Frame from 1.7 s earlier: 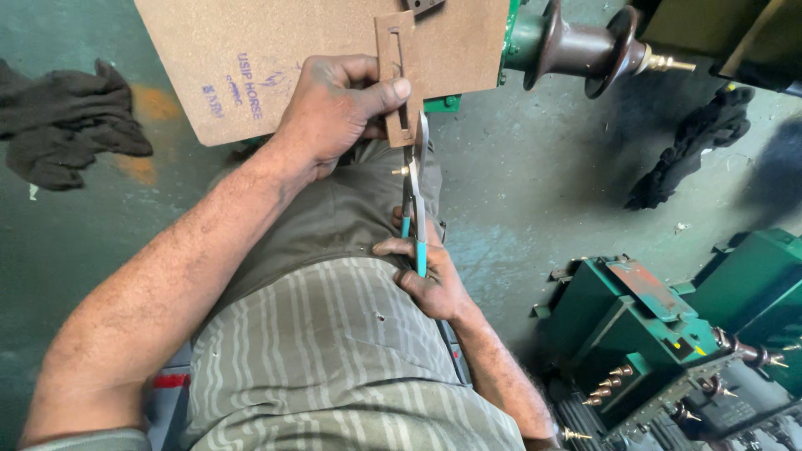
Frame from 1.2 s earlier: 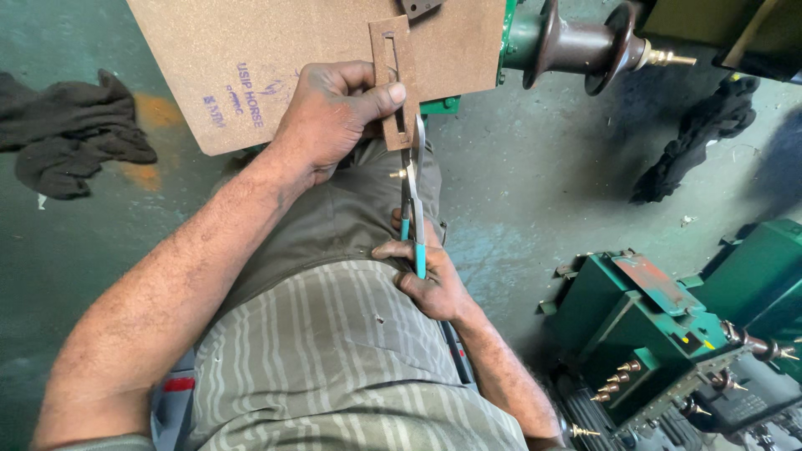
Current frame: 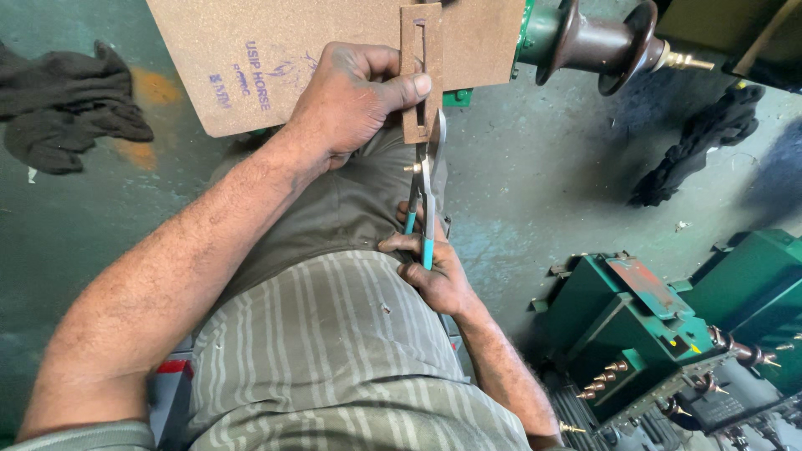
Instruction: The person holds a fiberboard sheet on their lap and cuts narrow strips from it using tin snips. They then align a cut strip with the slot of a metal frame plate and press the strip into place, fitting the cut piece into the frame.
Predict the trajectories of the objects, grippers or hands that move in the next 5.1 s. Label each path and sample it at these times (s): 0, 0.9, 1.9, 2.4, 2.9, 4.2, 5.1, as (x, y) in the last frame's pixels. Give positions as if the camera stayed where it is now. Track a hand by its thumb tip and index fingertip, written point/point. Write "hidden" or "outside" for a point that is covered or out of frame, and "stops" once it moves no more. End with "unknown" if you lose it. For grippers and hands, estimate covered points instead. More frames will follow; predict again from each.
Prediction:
tin snips with teal handles: (425, 185) (422, 188) (411, 184) (408, 187) (420, 183) stops
slotted fiberboard gasket piece: (421, 73) (420, 74) (416, 81) (413, 79) (424, 93) (421, 102) (421, 114)
left hand: (425, 85)/(423, 94) (422, 82)/(420, 91) (417, 91)/(416, 94) (418, 92)/(417, 95) (425, 103)/(421, 102) (429, 62)/(436, 31) (435, 74)/(445, 48)
right hand: (408, 279)/(384, 248) (410, 282)/(383, 251) (399, 249)/(387, 244) (393, 246)/(383, 241) (402, 255)/(388, 247) (399, 249)/(390, 243) (400, 240)/(395, 238)

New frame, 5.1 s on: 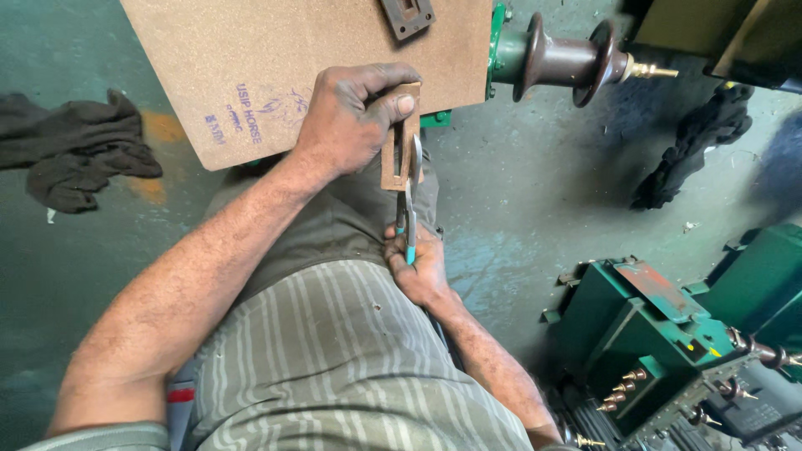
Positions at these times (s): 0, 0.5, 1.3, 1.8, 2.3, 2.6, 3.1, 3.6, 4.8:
tin snips with teal handles: (409, 203) (401, 199) (410, 198) (400, 200) (411, 199) (410, 197) (401, 193) (400, 187) (401, 153)
slotted fiberboard gasket piece: (400, 137) (395, 134) (401, 149) (400, 146) (403, 163) (399, 164) (393, 158) (391, 161) (382, 132)
left hand: (410, 101)/(417, 77) (401, 99)/(410, 77) (407, 111)/(418, 93) (405, 109)/(415, 93) (406, 123)/(421, 108) (400, 124)/(415, 110) (391, 122)/(406, 107) (391, 123)/(407, 105) (384, 93)/(388, 69)
right hand: (395, 255)/(389, 254) (390, 250)/(388, 250) (392, 251)/(388, 251) (388, 244)/(385, 246) (391, 265)/(380, 252) (390, 258)/(384, 250) (385, 240)/(385, 241) (386, 247)/(382, 243) (397, 213)/(395, 210)

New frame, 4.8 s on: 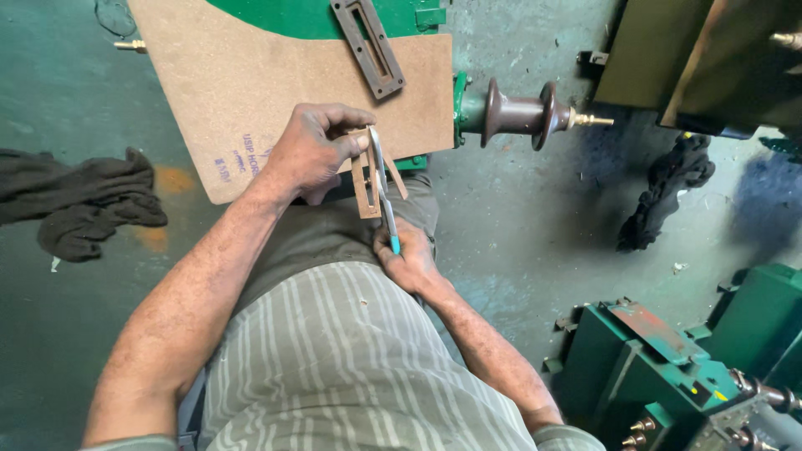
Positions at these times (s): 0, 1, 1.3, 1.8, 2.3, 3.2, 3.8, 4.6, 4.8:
tin snips with teal handles: (385, 194) (426, 125) (461, 119) (449, 22) (437, 31) (451, 77) (455, 81) (460, 103) (457, 102)
slotted fiberboard gasket piece: (365, 174) (344, 157) (376, 182) (406, 130) (366, 56) (362, 62) (369, 62) stops
dark metal frame plate: (367, 46) (367, 46) (367, 46) (367, 46) (367, 46) (367, 46) outside outside outside
thin fiberboard offcut strip: (396, 178) (325, 78) stops
left hand: (366, 142)/(369, 124) (310, 135)/(311, 121) (341, 192)/(351, 166) (403, 137)/(400, 133) (374, 64)/(356, 60) (367, 81)/(343, 69) (370, 72)/(350, 26) (377, 72)/outside (374, 75)/outside
right hand: (382, 248)/(381, 245) (387, 190)/(375, 179) (409, 171)/(400, 165) (408, 96)/(409, 70) (421, 92)/(422, 71) (447, 135)/(448, 120) (453, 141)/(453, 127) (461, 155)/(462, 143) (457, 154)/(456, 141)

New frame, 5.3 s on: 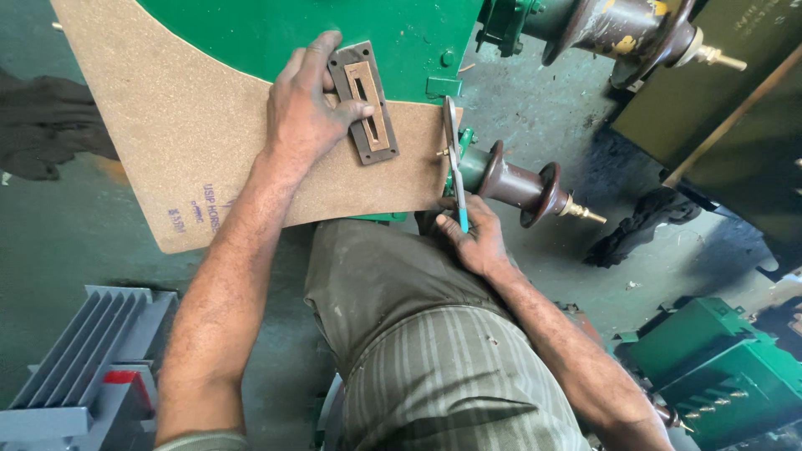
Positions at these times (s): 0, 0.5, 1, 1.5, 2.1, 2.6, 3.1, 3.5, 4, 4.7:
tin snips with teal handles: (454, 160) (445, 148) (440, 146) (440, 149) (443, 149) (440, 164) (429, 204) (404, 238) (370, 279) (363, 287)
slotted fiberboard gasket piece: (366, 106) (360, 107) (358, 110) (355, 111) (357, 105) (362, 104) (361, 220) (341, 249) (352, 198) (363, 221)
dark metal frame plate: (363, 104) (359, 104) (359, 106) (358, 104) (359, 101) (361, 103) (369, 184) stops
left hand: (371, 111)/(332, 31) (365, 120)/(347, 54) (357, 130)/(372, 80) (347, 126)/(359, 89) (352, 128)/(364, 71) (378, 102)/(355, 53) (368, 215)/(367, 168) (344, 265)/(346, 259) (352, 216)/(356, 204) (364, 240)/(370, 223)
right hand: (441, 220)/(445, 202) (429, 211)/(434, 193) (425, 210)/(429, 193) (424, 212)/(427, 195) (425, 212)/(430, 196) (409, 223)/(415, 208) (378, 258)/(374, 241) (351, 283)/(345, 275) (345, 347)/(336, 329) (338, 363)/(328, 341)

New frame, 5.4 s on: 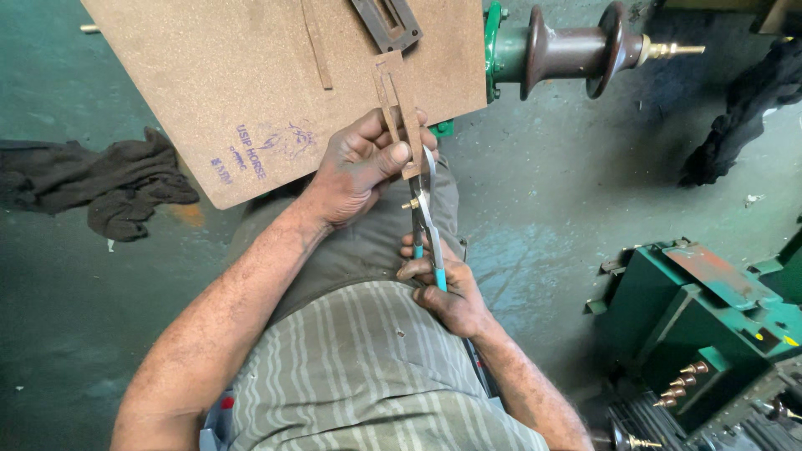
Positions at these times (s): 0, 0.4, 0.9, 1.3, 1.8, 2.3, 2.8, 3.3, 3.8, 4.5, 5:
tin snips with teal handles: (424, 215) (422, 218) (419, 221) (409, 218) (406, 210) (418, 218) (411, 222) (407, 210) (421, 210) (405, 201) (412, 207)
slotted fiberboard gasket piece: (399, 114) (397, 118) (399, 124) (390, 124) (381, 109) (403, 138) (393, 147) (388, 139) (406, 152) (385, 141) (394, 147)
left hand: (407, 148)/(423, 119) (411, 160)/(425, 131) (414, 169)/(426, 133) (409, 166)/(420, 136) (384, 97)/(401, 90) (412, 127)/(426, 123) (406, 136)/(419, 130) (400, 129)/(411, 123) (412, 140)/(426, 136) (386, 115)/(407, 108) (387, 109)/(408, 100)
right hand: (425, 300)/(403, 276) (427, 304)/(400, 277) (417, 291)/(402, 281) (406, 268)/(400, 273) (408, 272)/(398, 271) (416, 294)/(398, 280) (406, 270)/(401, 273) (406, 260)/(400, 261) (413, 268)/(408, 268) (408, 254)/(404, 256) (407, 269)/(400, 266)

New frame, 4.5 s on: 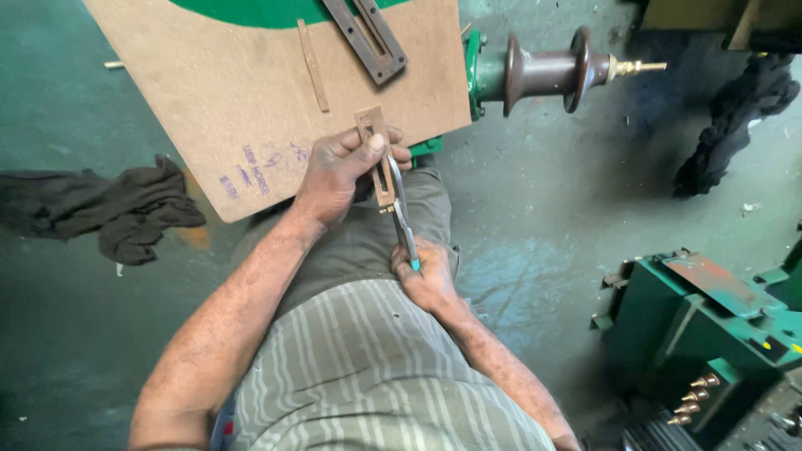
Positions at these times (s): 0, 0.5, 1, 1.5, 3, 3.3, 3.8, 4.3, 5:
tin snips with teal handles: (400, 214) (406, 219) (409, 220) (404, 219) (407, 214) (405, 214) (418, 223) (424, 210) (418, 214)
slotted fiberboard gasket piece: (377, 157) (385, 163) (393, 176) (382, 176) (392, 183) (387, 183) (399, 190) (407, 198) (404, 195)
left hand: (376, 134)/(396, 127) (377, 129)/(397, 120) (394, 143)/(407, 133) (376, 141)/(393, 135) (387, 148)/(404, 136) (383, 151)/(399, 141) (391, 142)/(404, 135) (406, 159)/(412, 138) (405, 161)/(415, 137)
right hand: (403, 264)/(400, 266) (403, 278)/(397, 275) (405, 292)/(388, 279) (397, 278)/(389, 274) (400, 261)/(395, 263) (394, 253)/(393, 255) (402, 278)/(393, 275) (408, 269)/(395, 254) (403, 259)/(400, 265)

